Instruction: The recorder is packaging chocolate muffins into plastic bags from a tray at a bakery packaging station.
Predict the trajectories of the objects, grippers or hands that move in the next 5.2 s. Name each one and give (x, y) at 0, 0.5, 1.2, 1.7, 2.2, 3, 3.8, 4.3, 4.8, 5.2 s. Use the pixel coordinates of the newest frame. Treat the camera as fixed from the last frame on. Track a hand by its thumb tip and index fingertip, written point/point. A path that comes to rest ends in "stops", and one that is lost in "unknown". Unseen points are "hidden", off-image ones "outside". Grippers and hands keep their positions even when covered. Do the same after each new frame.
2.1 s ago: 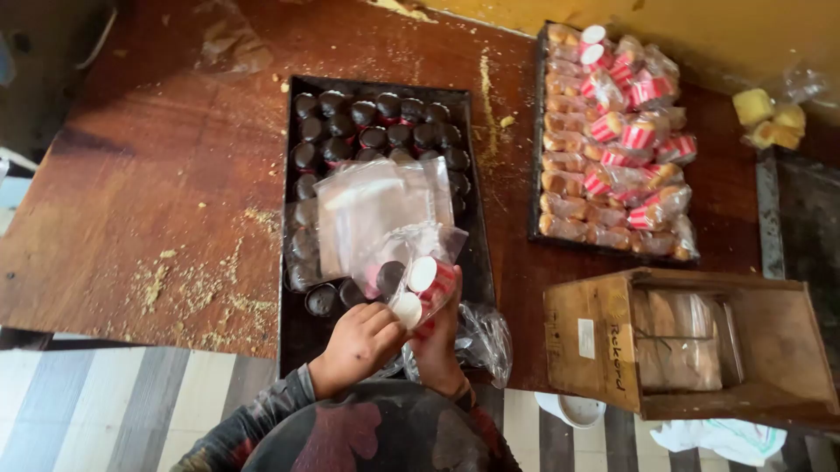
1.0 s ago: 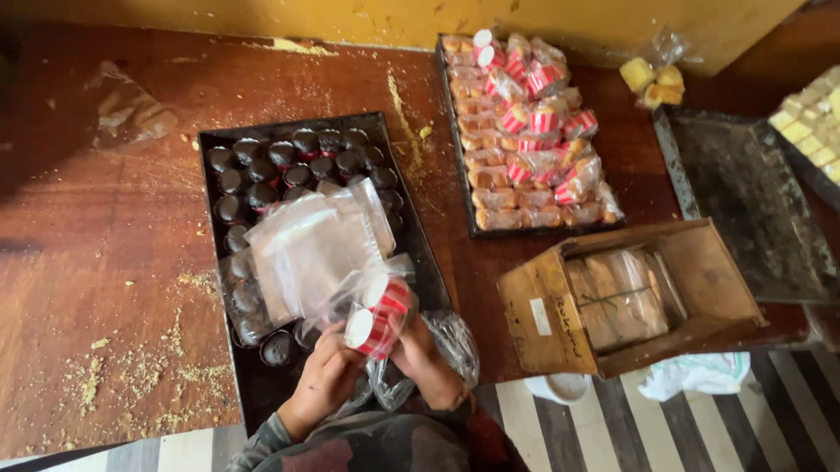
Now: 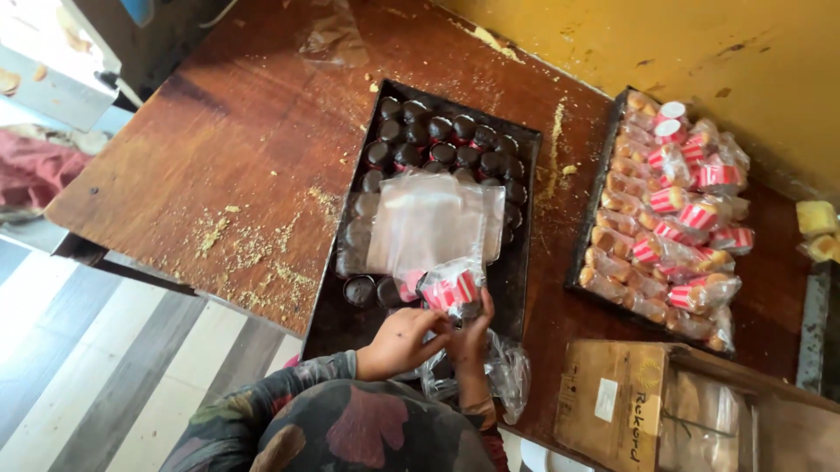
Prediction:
clear bag with two chocolate muffins: (454, 291) (443, 296) (459, 299) (512, 307) (463, 301) (365, 317) (391, 326) (411, 341) (401, 340) (395, 334)
chocolate muffin in striped cup: (415, 285) (415, 285) (415, 285) (415, 285) (415, 285) (415, 285) (415, 285) (415, 285) (425, 308) (435, 304)
left hand: (445, 341)/(446, 323) (450, 345)/(453, 335) (452, 378)/(460, 371) (450, 342)/(463, 328) (446, 384)/(453, 378) (367, 346)/(358, 312) (378, 337)/(374, 312) (398, 349)/(397, 319) (393, 358)/(395, 325) (382, 274)/(394, 255)
right hand: (440, 314)/(485, 291) (443, 312)/(467, 288) (491, 300)/(462, 283) (516, 338)/(505, 296) (449, 308)/(495, 290) (383, 343)/(391, 321) (424, 343)/(417, 332) (435, 373)/(432, 355) (431, 333)/(414, 309) (432, 323)/(436, 298)

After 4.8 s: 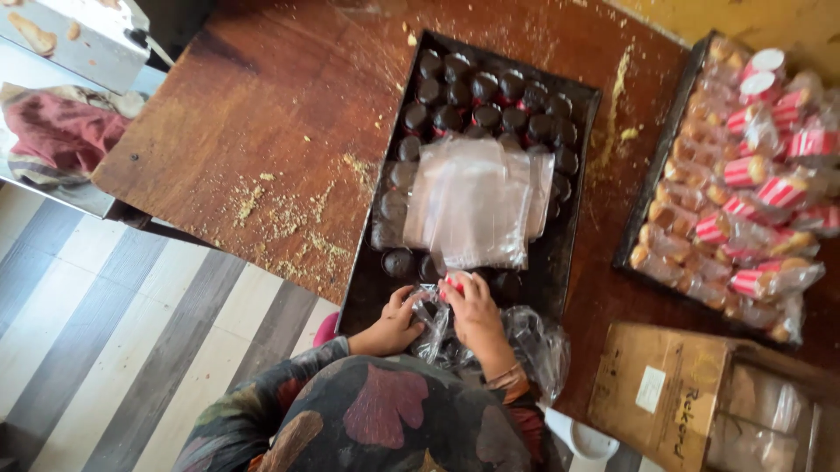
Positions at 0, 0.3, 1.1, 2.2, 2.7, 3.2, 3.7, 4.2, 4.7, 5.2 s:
clear bag with two chocolate muffins: (428, 315) (407, 305) stops
chocolate muffin in striped cup: (453, 286) (465, 279) (555, 275) (525, 262) stops
clear plastic bag: hidden hidden hidden (457, 303) (472, 267) (452, 308) (454, 286) (419, 294) (348, 273) (337, 267)
left hand: (420, 325)/(423, 293) (410, 243)/(422, 225) (419, 253)/(423, 247) (435, 288)/(448, 284) (448, 338)/(450, 318) (429, 298)/(432, 293) (423, 283)/(419, 297) (381, 261)/(381, 293) (328, 280)/(346, 294) (312, 271)/(330, 286)
right hand: (459, 305)/(442, 281) (461, 295)/(465, 270) (571, 280)/(572, 267) (476, 328)/(475, 325) (449, 315)/(451, 329) (472, 327)/(484, 338) (489, 310)/(497, 326) (485, 288)/(487, 278) (486, 227)/(526, 203) (511, 222)/(517, 208)

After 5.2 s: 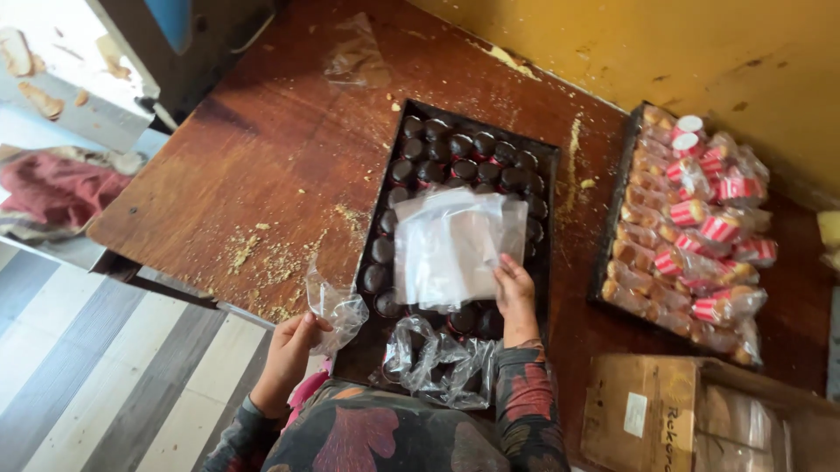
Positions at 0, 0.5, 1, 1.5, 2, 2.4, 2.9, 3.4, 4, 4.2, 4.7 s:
stack of clear plastic bags: (453, 249) (735, 334) (753, 458) (750, 437) stops
chocolate muffin in striped cup: (516, 301) (516, 301) (516, 301) (516, 301) (508, 301) (513, 319) (504, 323) (495, 327) (526, 334) stops
clear plastic bag: (336, 312) (364, 295) (377, 293) (363, 301) (337, 308) (344, 301) (352, 297) (352, 298) (360, 298) (360, 292) (455, 299)
pair of chocolate muffins in striped cups: hidden (470, 319) (470, 319) (470, 319) (470, 319) (470, 319) (470, 319) (470, 319) (461, 317) (492, 322) (448, 379)
left hand: (311, 316)/(328, 332) (339, 298)/(352, 316) (350, 291)/(360, 309) (336, 304)/(350, 321) (312, 317)/(328, 332) (322, 310)/(336, 325) (331, 309)/(345, 325) (330, 307)/(345, 324) (343, 308)/(356, 326) (347, 307)/(360, 322) (454, 338)/(462, 334)
right hand: (497, 268)/(501, 255) (741, 416)/(751, 402) outside (544, 325)/(551, 311) (503, 314)/(518, 291) (509, 335)/(513, 291) (480, 349)/(469, 309) (496, 342)/(489, 301) (472, 330)/(458, 309) (482, 336)/(502, 306) (445, 373)/(482, 329)

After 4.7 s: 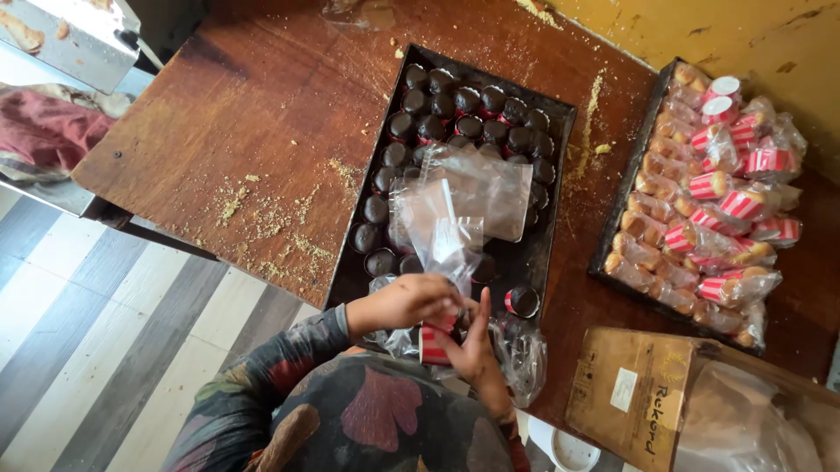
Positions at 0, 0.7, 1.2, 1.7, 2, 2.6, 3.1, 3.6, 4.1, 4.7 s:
clear plastic bag: (449, 260) (523, 267) (518, 271) (488, 270) (456, 283) (453, 255) (339, 265) (381, 291) (396, 293) (403, 299)
pair of chocolate muffins in striped cups: (440, 338) (500, 308) (507, 290) (487, 274) (460, 278) (460, 249) (351, 264) hidden hidden hidden
clear plastic bag: (427, 220) (427, 220) (427, 220) (427, 220) (427, 220) (427, 220) (427, 220) (427, 220) (428, 210) (461, 207)
left hand: (447, 299)/(455, 295) (467, 341)/(463, 319) (469, 343)/(479, 334) (480, 334)/(478, 319) (488, 339)/(490, 329) (456, 360)/(455, 354) (342, 274)/(336, 258) (369, 301)/(372, 281) (380, 317)/(378, 279) (398, 335)/(402, 289)
right hand: (438, 332)/(477, 291) (523, 312)/(520, 284) (528, 302)/(528, 281) (519, 287)/(526, 273) (488, 287)/(514, 269) (449, 271)/(511, 255) (354, 301)/(372, 247) (369, 332)/(364, 316) (435, 267)/(439, 232) (476, 231)/(477, 238)

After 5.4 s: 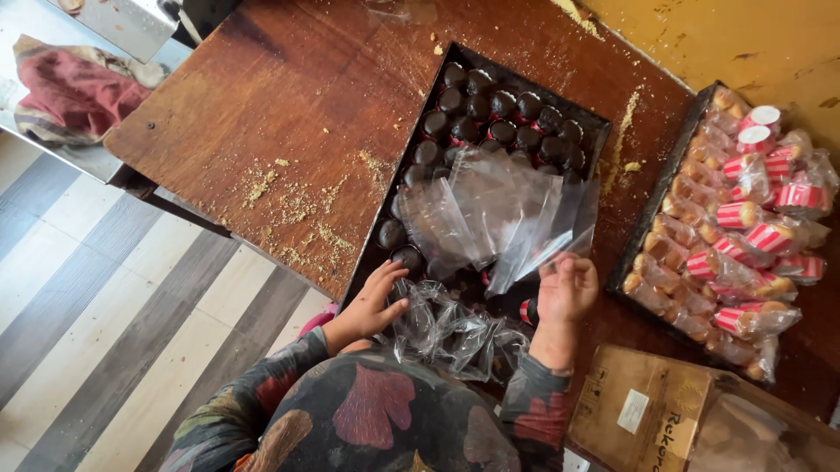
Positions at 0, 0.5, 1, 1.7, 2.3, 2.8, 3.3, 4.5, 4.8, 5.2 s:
clear plastic bag: (420, 309) (415, 352) stops
clear plastic bag: (549, 236) (486, 287) (464, 272) (524, 337) (498, 306) (459, 274) (473, 312) (456, 300) (466, 312) (464, 296)
left hand: (406, 305)/(406, 272) (444, 277)/(459, 262) (390, 228)/(387, 237) (506, 333)/(532, 304) (473, 302)/(454, 295) (475, 314)/(471, 308) (470, 313)/(475, 316) (453, 292)/(456, 299) (447, 281)/(431, 305) (469, 331)/(470, 338)
right hand: (569, 265)/(566, 266) (574, 307)/(562, 316) (562, 292)/(549, 301) (531, 349)/(521, 346) (526, 327)/(538, 327) (487, 334)/(491, 334) (494, 337)/(495, 334) (503, 309)/(504, 307) (521, 318)/(520, 315) (464, 329)/(465, 305)

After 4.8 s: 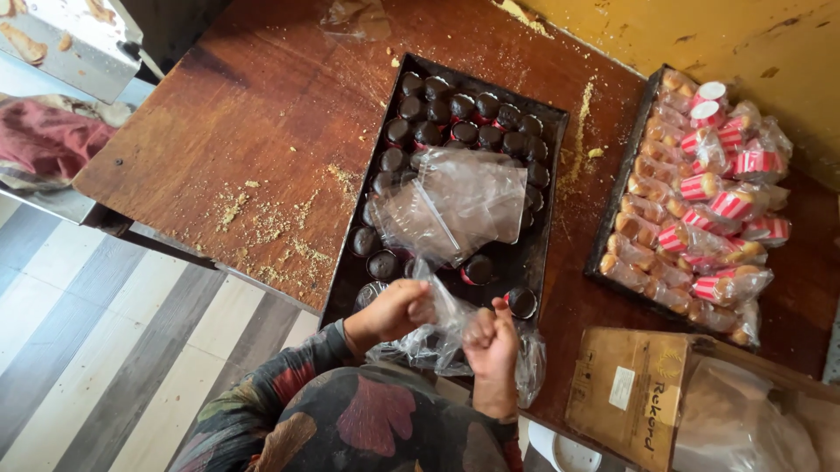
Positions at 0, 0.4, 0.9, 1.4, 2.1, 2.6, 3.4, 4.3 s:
chocolate muffin in striped cup: (520, 303) (520, 303) (520, 303) (520, 303) (523, 289) (525, 281) (455, 332) (490, 280)
clear plastic bag: (444, 308) (441, 294) (394, 259) (369, 272) (360, 268) (354, 267) (421, 258) (466, 277)
chocolate muffin in striped cup: (478, 270) (478, 270) (478, 270) (472, 274) (492, 267) (496, 282) (434, 345) (473, 314)
left hand: (424, 281)/(410, 306) (448, 326)/(451, 334) (396, 285)/(410, 287) (366, 279)/(381, 281) (361, 276)/(375, 276) (358, 276)/(371, 277) (451, 299)/(453, 290) (459, 339)/(453, 324)
right hand: (500, 311)/(499, 307) (447, 328)/(447, 305) (466, 304)/(465, 287) (464, 279)/(476, 257) (483, 277)/(502, 255) (496, 313)/(501, 264) (441, 322)/(475, 281) (506, 302)/(502, 277)

